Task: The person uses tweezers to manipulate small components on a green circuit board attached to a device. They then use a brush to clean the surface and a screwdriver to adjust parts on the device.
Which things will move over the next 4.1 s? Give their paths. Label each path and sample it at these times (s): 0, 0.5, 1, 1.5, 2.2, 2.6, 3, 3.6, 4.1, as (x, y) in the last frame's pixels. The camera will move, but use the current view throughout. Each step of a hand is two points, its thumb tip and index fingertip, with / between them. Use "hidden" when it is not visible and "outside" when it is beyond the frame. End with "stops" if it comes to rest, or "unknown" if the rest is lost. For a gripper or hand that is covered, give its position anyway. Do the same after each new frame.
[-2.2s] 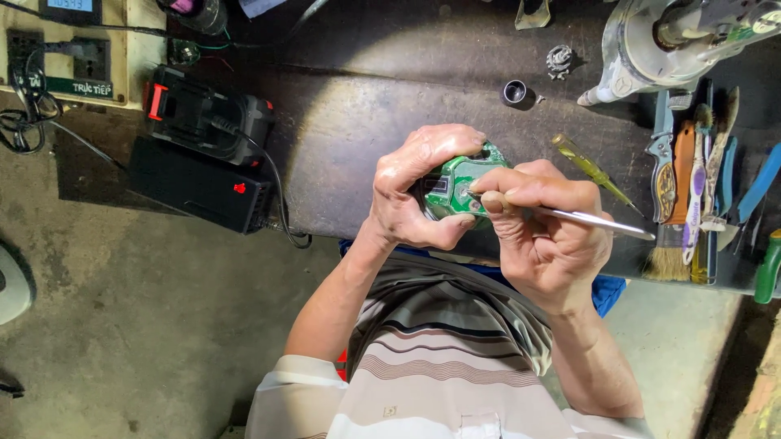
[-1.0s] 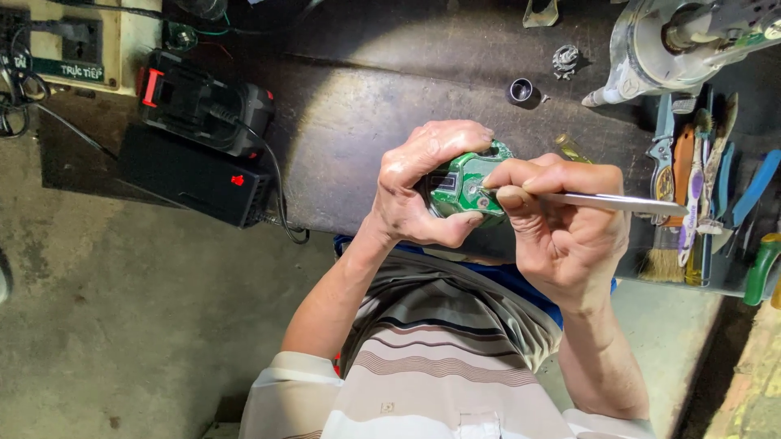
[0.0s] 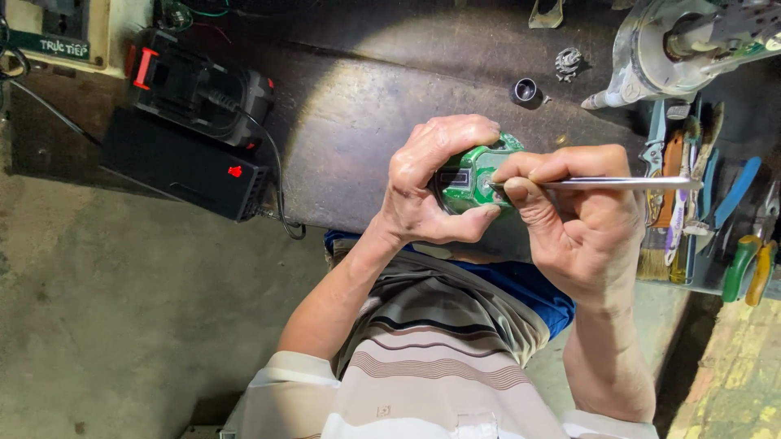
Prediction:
green laser level device: (476, 178) (490, 161) (505, 167) stops
metal tweezers: (596, 184) (592, 220) (583, 246) (560, 255) (576, 250) (577, 251) (569, 249) (604, 222) (602, 227)
left hand: (498, 203)/(491, 138) (521, 193)/(461, 151) (540, 205)/(511, 125) (531, 196)/(511, 128) (542, 198)/(511, 127) (539, 197)/(511, 126) (536, 192)/(510, 125) (544, 192)/(513, 129) (545, 193)/(512, 126)
right hand: (518, 183)/(549, 172) (527, 196)/(563, 199) (535, 207)/(563, 218) (519, 213)/(551, 226) (530, 207)/(563, 218) (525, 203)/(556, 214) (521, 203)/(556, 219) (530, 196)/(568, 195) (525, 194)/(565, 196)

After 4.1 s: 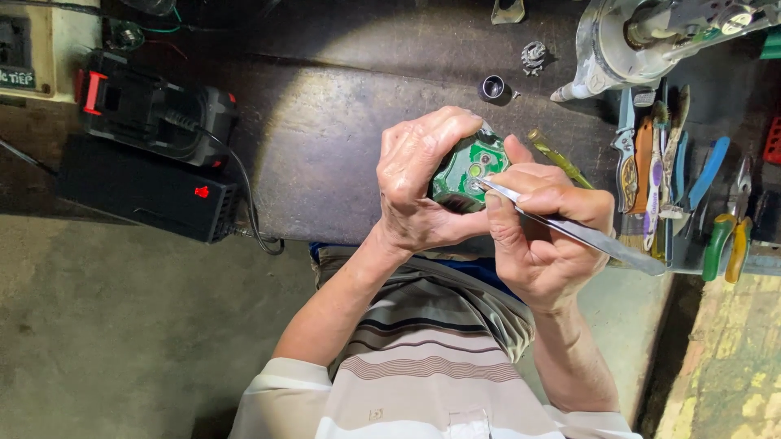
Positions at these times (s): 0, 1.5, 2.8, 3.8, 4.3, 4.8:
green laser level device: (470, 169) (465, 169) (468, 172) (531, 230) (572, 244) (520, 222)
metal tweezers: (571, 227) (554, 217) (586, 194) (676, 250) (668, 255) (643, 230)
left hand: (514, 196)/(476, 130) (512, 197)/(471, 129) (504, 185)/(474, 129) (521, 243)/(567, 197) (581, 231)/(590, 236) (515, 252)/(518, 177)
right hand: (495, 199)/(533, 198) (492, 190)/(529, 190) (516, 179)/(558, 176) (604, 239)/(613, 220) (619, 252)/(626, 237) (577, 246)/(606, 200)

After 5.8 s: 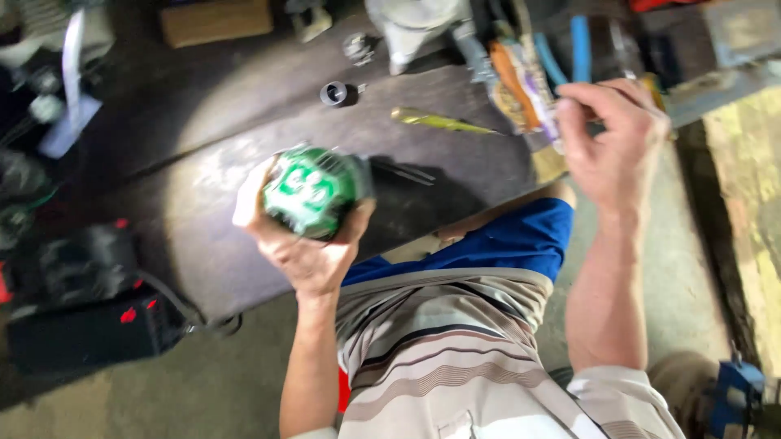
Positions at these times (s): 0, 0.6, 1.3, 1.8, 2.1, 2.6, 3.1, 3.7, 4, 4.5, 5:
green laser level device: (311, 191) (308, 192) (310, 195) (276, 184) (276, 181) (233, 161) (249, 191) (263, 204) (268, 202) (260, 201) (271, 223)
white and purple toothbrush: (537, 79) (537, 79) (508, 58) (533, 71) (549, 79) (545, 70) (400, 235) (398, 283) (557, 208) (554, 99) (297, 227)
orange-handled paintbrush: (522, 104) (522, 104) (522, 104) (522, 104) (522, 104) (523, 124) (369, 298) (361, 308) (437, 206) (509, 108) (509, 108)
left hand: (368, 197)/(266, 181) (345, 197)/(262, 185) (349, 198)/(264, 179) (321, 188)/(222, 177) (323, 192)/(205, 185) (285, 179)/(174, 188) (297, 170)/(182, 177) (309, 203)/(209, 195) (329, 209)/(205, 194) (305, 212)/(235, 174) (316, 223)/(249, 194)
right hand: (572, 100)/(560, 89) (564, 96)/(567, 94) (524, 70)/(536, 61) (574, 51)/(569, 12) (528, 75)/(534, 74) (529, 97)/(549, 79) (381, 217)/(382, 222) (367, 261)/(372, 267) (561, 207)/(563, 201) (546, 115)/(552, 122) (335, 230)/(297, 215)

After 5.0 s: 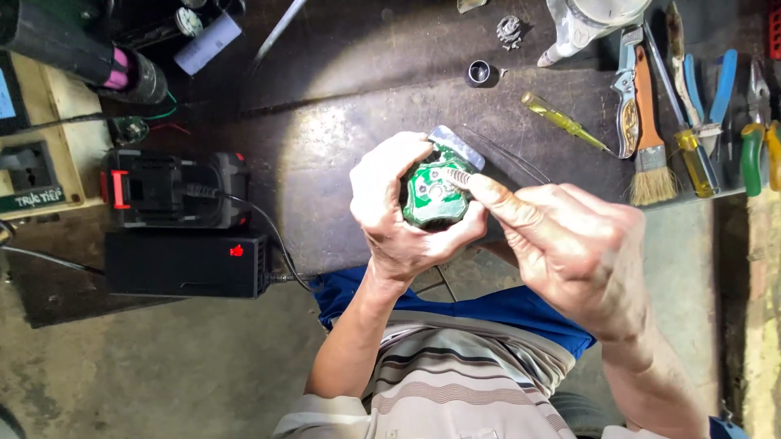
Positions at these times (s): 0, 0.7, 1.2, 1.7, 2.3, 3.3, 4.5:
green laser level device: (437, 187) (436, 190) (436, 190) (439, 190) (444, 185) (411, 121) (399, 109)
white and purple toothbrush: (494, 195) (519, 223) (512, 205) (521, 225) (623, 125) (584, 47) hidden
small black eye loupe: (481, 73) (481, 73) (481, 73) (481, 73) (481, 73) (493, 176) hidden
left hand: (480, 197)/(428, 152) (484, 195)/(430, 153) (482, 192)/(432, 154) (486, 197)/(432, 157) (487, 221)/(425, 159) (455, 145)/(392, 88) (395, 113)/(401, 106)
right hand: (497, 208)/(476, 183) (521, 218)/(476, 192) (534, 213)/(471, 183) (532, 221)/(473, 196) (620, 122)/(620, 115) (468, 169)/(490, 132) (521, 209)/(506, 202)

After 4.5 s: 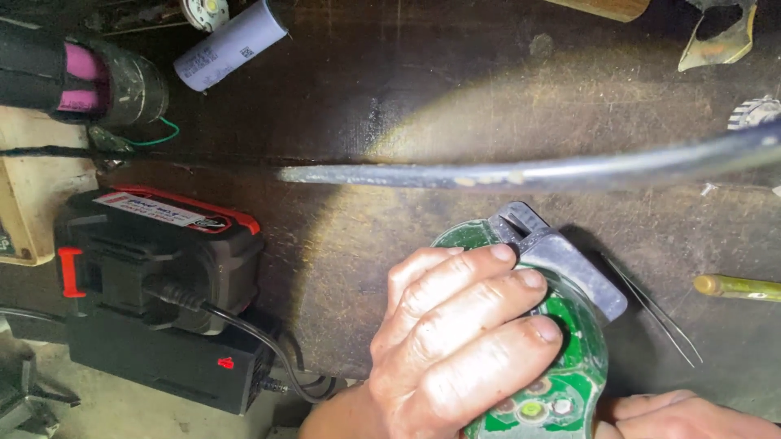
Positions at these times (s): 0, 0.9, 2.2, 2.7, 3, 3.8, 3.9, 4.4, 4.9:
left hand: (533, 362)/(546, 333) (529, 375)/(542, 339) (527, 380)/(542, 341) (528, 385)/(546, 343) (522, 382)/(542, 336) (528, 381)/(549, 333) (529, 380)/(548, 334) (524, 380)/(548, 335) (530, 391)/(549, 338)
right hand: (657, 424)/(643, 426) (606, 410)/(574, 430) (602, 408)/outside unknown

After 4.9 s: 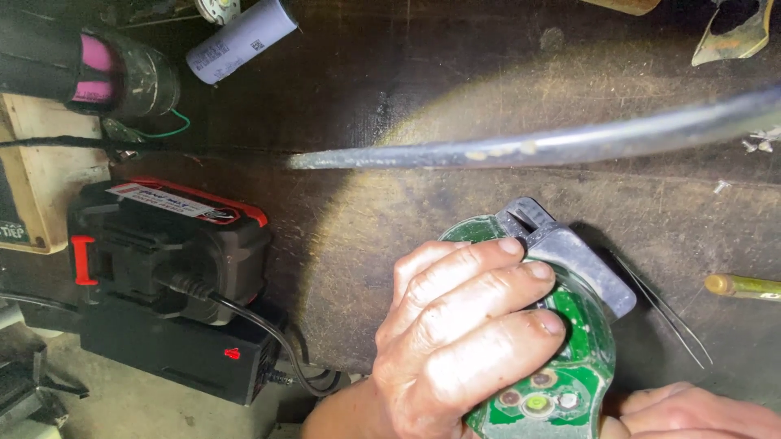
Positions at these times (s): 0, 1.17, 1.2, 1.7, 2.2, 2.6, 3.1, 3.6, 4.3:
green laser level device: (550, 344) outside outside outside outside outside outside outside outside
slim translucent yellow screwdriver: (748, 288) (748, 288) (748, 288) (748, 288) outside outside outside outside outside
left hand: (530, 372)/(550, 324) outside/(597, 392) outside/(591, 385) outside/(636, 422) outside/(626, 403) outside/(612, 411) outside outside/(618, 436) outside
right hand: (646, 429)/outside outside outside outside outside outside outside outside outside

